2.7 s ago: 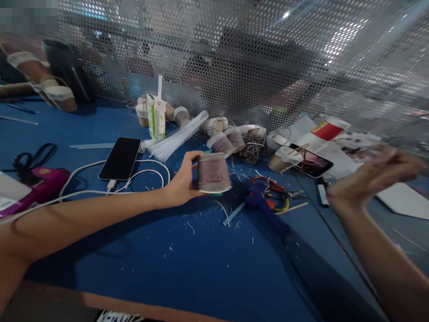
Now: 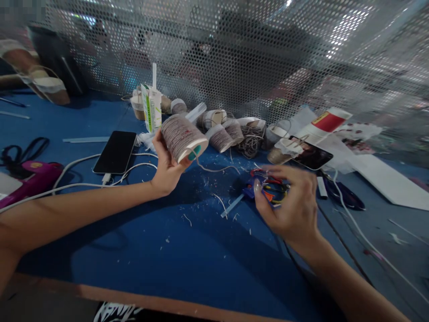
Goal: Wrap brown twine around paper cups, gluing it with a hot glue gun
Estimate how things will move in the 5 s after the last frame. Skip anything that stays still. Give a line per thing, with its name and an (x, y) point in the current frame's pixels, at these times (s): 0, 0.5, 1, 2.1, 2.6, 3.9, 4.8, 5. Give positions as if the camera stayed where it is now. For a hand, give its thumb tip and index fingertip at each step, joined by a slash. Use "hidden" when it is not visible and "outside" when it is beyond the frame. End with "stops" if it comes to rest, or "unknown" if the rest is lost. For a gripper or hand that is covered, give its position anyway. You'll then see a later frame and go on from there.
twine-wrapped paper cup: (183, 139) (202, 154) (201, 154) (203, 157) (203, 157) (207, 161) (214, 174) (214, 175)
blue hot glue gun: (255, 190) (259, 191) (284, 193) (271, 211) (270, 211) (254, 184) stops
left hand: (193, 159)/(165, 127) (206, 177)/(188, 139) (209, 176)/(187, 139) (209, 181)/(191, 142) (209, 180)/(191, 142) (211, 187)/(197, 144) (211, 198)/(211, 157) (211, 200)/(210, 158)
right hand: (256, 189)/(262, 179) (262, 204)/(266, 193) (256, 192)/(259, 196) (251, 206)/(257, 219) (251, 208)/(262, 222) (238, 206)/(249, 186) (248, 188)/(261, 179) (241, 187)/(252, 177)

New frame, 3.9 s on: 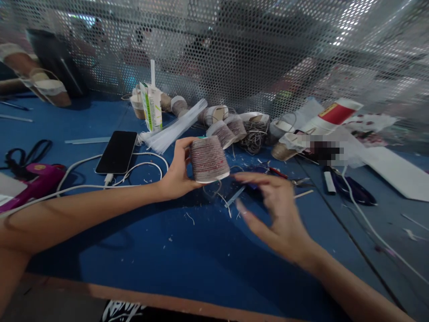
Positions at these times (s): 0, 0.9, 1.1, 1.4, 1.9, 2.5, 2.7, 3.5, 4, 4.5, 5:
twine-wrapped paper cup: (209, 159) (217, 172) (217, 173) (213, 167) (214, 171) (213, 168) (213, 168) (214, 174) (221, 180) (223, 180) (219, 172)
left hand: (214, 185)/(198, 142) (214, 196)/(213, 154) (214, 198)/(212, 155) (214, 186)/(206, 151) (212, 193)/(212, 155) (212, 191)/(210, 151) (211, 189)/(210, 151) (210, 188)/(214, 156) (211, 208)/(222, 158) (215, 202)/(225, 156) (214, 192)/(219, 150)
right hand: (242, 204)/(253, 183) (252, 186)/(265, 176) (245, 185)/(257, 174) (249, 184)/(267, 179) (248, 220)/(256, 223) (272, 205)/(271, 215) (276, 197)/(265, 202) (255, 228)/(267, 241) (226, 208)/(251, 172) (234, 202)/(251, 175) (237, 220)/(247, 233)

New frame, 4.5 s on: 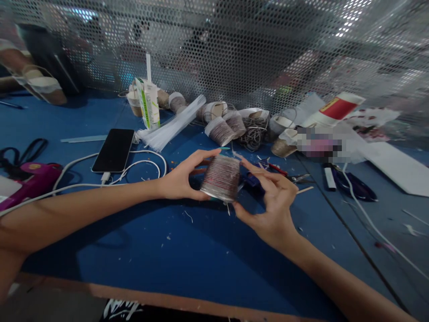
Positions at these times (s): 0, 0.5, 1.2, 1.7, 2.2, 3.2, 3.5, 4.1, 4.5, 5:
twine-wrapped paper cup: (221, 177) (217, 169) (216, 167) (211, 153) (213, 154) (209, 149) stops
blue hot glue gun: (255, 182) (255, 182) (255, 182) (255, 182) (259, 180) (266, 199) (271, 211) (267, 210) (268, 210) (275, 207)
left hand: (213, 200)/(223, 153) (212, 189)/(217, 146) (210, 189)/(213, 147) (208, 182)/(197, 138) (209, 178)/(202, 134) (208, 175)/(195, 135) (209, 175)/(197, 136) (209, 176)/(198, 136) (207, 175)/(198, 136) (206, 174)/(194, 138)
right hand: (233, 199)/(250, 171) (235, 217)/(245, 230) unknown

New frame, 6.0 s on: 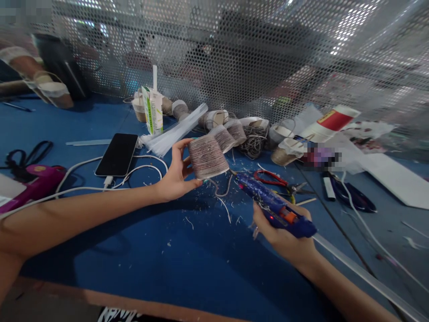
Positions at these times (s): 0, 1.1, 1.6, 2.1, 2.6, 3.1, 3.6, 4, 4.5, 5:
twine-wrapped paper cup: (208, 157) (212, 158) (215, 163) (219, 172) (219, 176) (219, 176) (218, 174) (219, 175) (216, 168) (213, 164)
blue hot glue gun: (273, 204) (252, 187) stops
left hand: (205, 181)/(193, 145) (208, 186)/(196, 144) (210, 188)/(203, 148) (209, 194)/(213, 154) (211, 197)/(216, 158) (209, 196)/(215, 157) (211, 196)/(214, 156) (211, 196)/(214, 156) (208, 189)/(210, 151) (207, 184)/(205, 147)
right hand: (252, 203)/(264, 216) (231, 203)/(242, 205) (243, 202)/(255, 210) (245, 190)/(267, 204) (248, 187)/(268, 205) (249, 187)/(266, 205) (247, 191)/(264, 209) (244, 193)/(256, 209) (250, 194)/(259, 198) (246, 215)/(248, 213)

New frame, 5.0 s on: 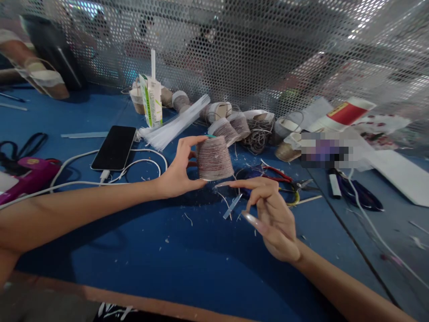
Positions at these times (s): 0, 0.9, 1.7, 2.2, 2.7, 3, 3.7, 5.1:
twine-wrapped paper cup: (214, 158) (216, 159) (215, 159) (217, 162) (228, 178) (230, 180) (220, 162) (215, 158)
left hand: (208, 180)/(206, 140) (208, 181)/(207, 141) (207, 180)/(207, 142) (209, 184)/(210, 146) (214, 202)/(223, 155) (213, 206)/(226, 153) (212, 184)/(212, 137) (210, 180)/(206, 139)
right hand: (249, 213)/(251, 211) (247, 210)/(255, 210) (243, 220)/(242, 208) (256, 213)/(271, 197) (227, 199)/(258, 160) (229, 199)/(258, 163) (233, 207)/(240, 194) (248, 200)/(259, 199)

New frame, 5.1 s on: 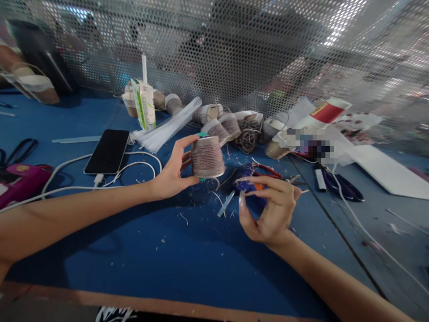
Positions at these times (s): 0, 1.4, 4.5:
twine-wrapped paper cup: (207, 157) (210, 157) (202, 150)
blue hot glue gun: (249, 183) (269, 183) (274, 203)
left hand: (203, 179)/(198, 139) (202, 179)/(203, 135) (199, 173)/(184, 135)
right hand: (240, 197)/(249, 194) (251, 182)/(248, 187) (244, 201)/(252, 219)

